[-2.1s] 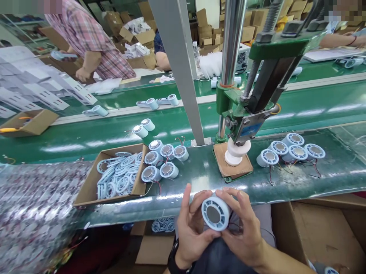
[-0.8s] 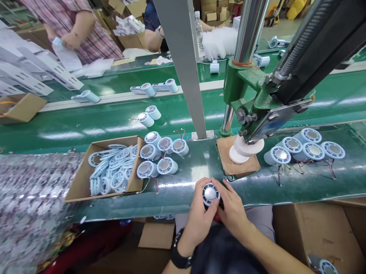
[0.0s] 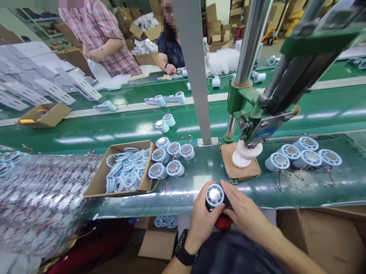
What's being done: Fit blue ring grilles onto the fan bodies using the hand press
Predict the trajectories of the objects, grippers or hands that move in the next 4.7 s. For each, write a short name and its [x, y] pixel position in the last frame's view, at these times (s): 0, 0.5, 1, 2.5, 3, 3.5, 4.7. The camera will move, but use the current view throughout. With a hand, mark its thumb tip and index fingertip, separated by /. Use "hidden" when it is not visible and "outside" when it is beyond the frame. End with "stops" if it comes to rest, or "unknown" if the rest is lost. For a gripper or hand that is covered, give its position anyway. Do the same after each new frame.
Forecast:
light blue fan body: [215, 196] [251, 160] [246, 162] [259, 163] [290, 162] [296, 151] hidden
press lever with red knob: [326, 65] outside hidden [324, 61] stops
light blue fan body: [162, 126] [162, 126] [162, 126] [183, 124] [201, 174] [194, 178] [223, 196]
light blue fan body: [169, 120] [169, 120] [169, 120] [188, 118] [204, 165] [203, 162] [203, 162]
blue ring grille: [215, 195] hidden hidden [246, 155] hidden hidden hidden
left hand: [219, 201]/[213, 181] [253, 160]/[247, 144] [252, 164]/[234, 137] [198, 113]/[195, 108] [198, 176]/[207, 161] [147, 162]/[157, 156] [200, 193]/[196, 178]

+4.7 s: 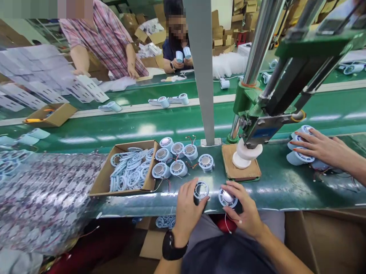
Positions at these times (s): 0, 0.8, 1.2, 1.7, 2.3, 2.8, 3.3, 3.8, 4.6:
light blue fan body: [228, 198] [227, 198] [227, 198] [224, 201] [224, 201] [232, 219] [240, 233] [235, 225] [220, 189]
blue ring grille: [201, 190] [219, 210] [223, 207] [225, 198] [225, 198] [236, 220] [242, 236] [237, 228] [222, 188]
left hand: [204, 195]/[199, 179] [220, 221]/[196, 194] [223, 214]/[207, 189] [223, 207]/[212, 178] [227, 206]/[217, 184] [246, 237]/[216, 199] [243, 248]/[210, 211] [235, 235]/[243, 215] [228, 196]/[222, 176]
right hand: [225, 204]/[225, 188] [225, 206]/[229, 181] [226, 207]/[229, 183] [230, 208]/[233, 182] [230, 209]/[225, 183] [226, 234]/[227, 194] [241, 240]/[266, 206] [242, 222]/[260, 209] [253, 198]/[246, 174]

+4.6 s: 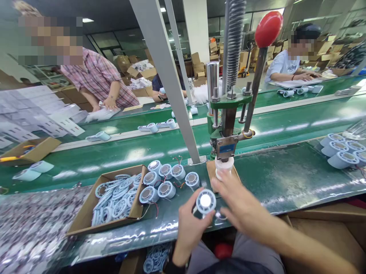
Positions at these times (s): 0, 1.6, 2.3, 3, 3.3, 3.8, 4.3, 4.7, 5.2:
light blue fan body: [205, 203] [224, 170] [261, 167] [268, 166] stops
light blue fan body: [193, 180] [193, 180] [193, 180] [202, 203] [209, 205] [208, 205] [208, 206] [206, 213] [204, 219]
blue ring grille: [206, 201] hidden [261, 164] hidden hidden hidden hidden hidden hidden
blue ring grille: hidden hidden hidden [190, 207] [190, 207] [212, 208] [212, 208] [216, 221] [216, 226]
left hand: [212, 209]/[205, 190] [130, 194]/[136, 186] [133, 192]/[131, 192] [190, 219]/[185, 193] [190, 215]/[187, 194] [209, 218]/[210, 190] [214, 218]/[196, 196] [221, 239]/[202, 204] [221, 246]/[196, 210]

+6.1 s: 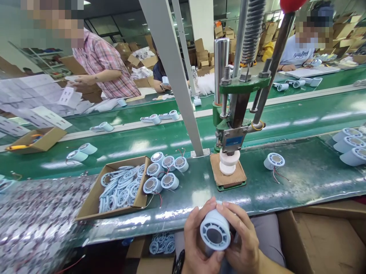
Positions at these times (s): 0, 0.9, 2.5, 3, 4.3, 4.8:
press lever with red knob: [276, 57] [276, 57] [282, 66] [277, 55] stops
light blue fan body: [216, 230] [214, 169] [229, 165] [230, 165] [265, 155] [265, 155]
light blue fan body: [170, 181] [170, 181] [170, 181] [180, 185] [200, 181] [205, 187]
blue ring grille: [215, 234] [215, 167] hidden hidden hidden hidden
left hand: [220, 252]/[196, 209] [219, 176]/[215, 161] [229, 178]/[221, 155] [180, 189]/[184, 178] [198, 190]/[196, 168] [139, 174]/[138, 168]
right hand: [222, 233]/[234, 218] outside [309, 38]/outside [228, 160]/[244, 143] [206, 192]/[199, 180] [202, 194]/[199, 193]

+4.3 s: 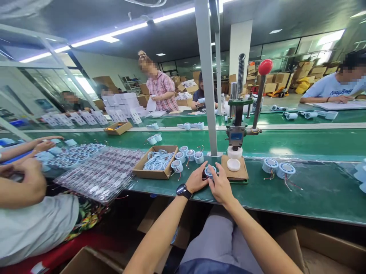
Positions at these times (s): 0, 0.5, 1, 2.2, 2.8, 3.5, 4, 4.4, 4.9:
light blue fan body: [210, 172] [213, 177] [216, 181] [217, 186] [217, 187] [217, 183] [219, 182] stops
blue ring grille: hidden hidden [166, 160] [215, 182] [217, 183] [217, 180] [218, 178] [221, 178] [221, 177]
left hand: [207, 179]/[209, 161] [172, 154]/[172, 150] [166, 157]/[170, 157] [215, 191]/[212, 169] [214, 191]/[212, 175] [217, 188]/[200, 170] [217, 186]/[200, 167] [220, 187]/[205, 167] [221, 185]/[211, 168]
right hand: [213, 177]/[209, 168] [210, 179]/[207, 179] [213, 185]/[211, 176] [218, 190]/[221, 174] [215, 188]/[224, 173] [217, 185]/[231, 168] [216, 184]/[235, 166] stops

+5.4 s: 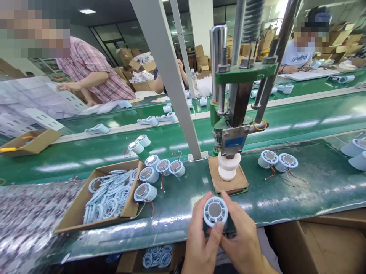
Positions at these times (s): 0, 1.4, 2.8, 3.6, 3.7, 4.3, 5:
light blue fan body: [216, 212] [215, 212] [210, 206] [206, 209] [206, 207] [208, 208] [207, 201]
left hand: [217, 219]/[209, 195] [210, 214]/[208, 195] unknown
right hand: [214, 220]/[222, 192] [218, 216]/[214, 198] [204, 212]/[209, 192] [210, 208]/[199, 208] [209, 210]/[200, 210] [210, 209]/[203, 212] [213, 207]/[203, 200]

